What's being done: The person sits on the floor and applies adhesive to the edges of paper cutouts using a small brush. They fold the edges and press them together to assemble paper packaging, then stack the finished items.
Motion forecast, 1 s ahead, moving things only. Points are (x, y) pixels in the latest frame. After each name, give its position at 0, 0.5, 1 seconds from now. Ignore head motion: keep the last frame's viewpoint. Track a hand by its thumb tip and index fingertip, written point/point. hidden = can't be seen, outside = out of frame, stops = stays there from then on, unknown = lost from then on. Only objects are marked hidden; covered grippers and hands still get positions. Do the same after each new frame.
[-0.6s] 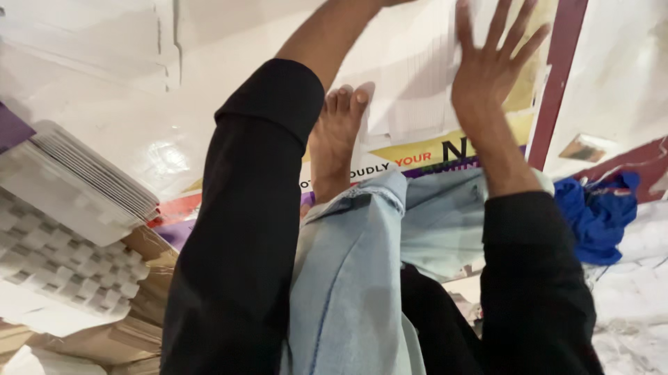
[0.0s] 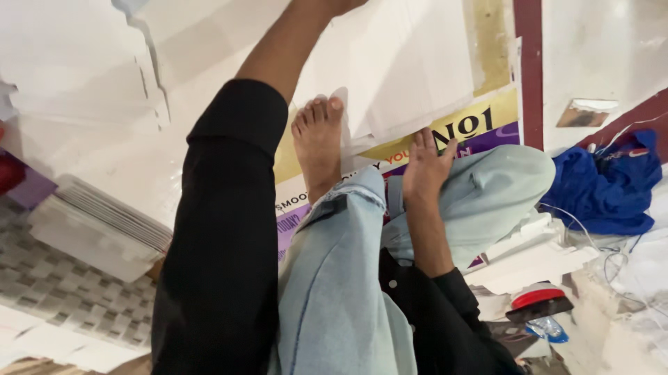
stack of white paper cutouts: (402, 65) (414, 70) (428, 67)
left hand: (391, 6)/(377, 9) (388, 10)/(375, 15) outside
right hand: (431, 144)/(451, 138) (420, 135)/(472, 128) (463, 122)/(519, 102)

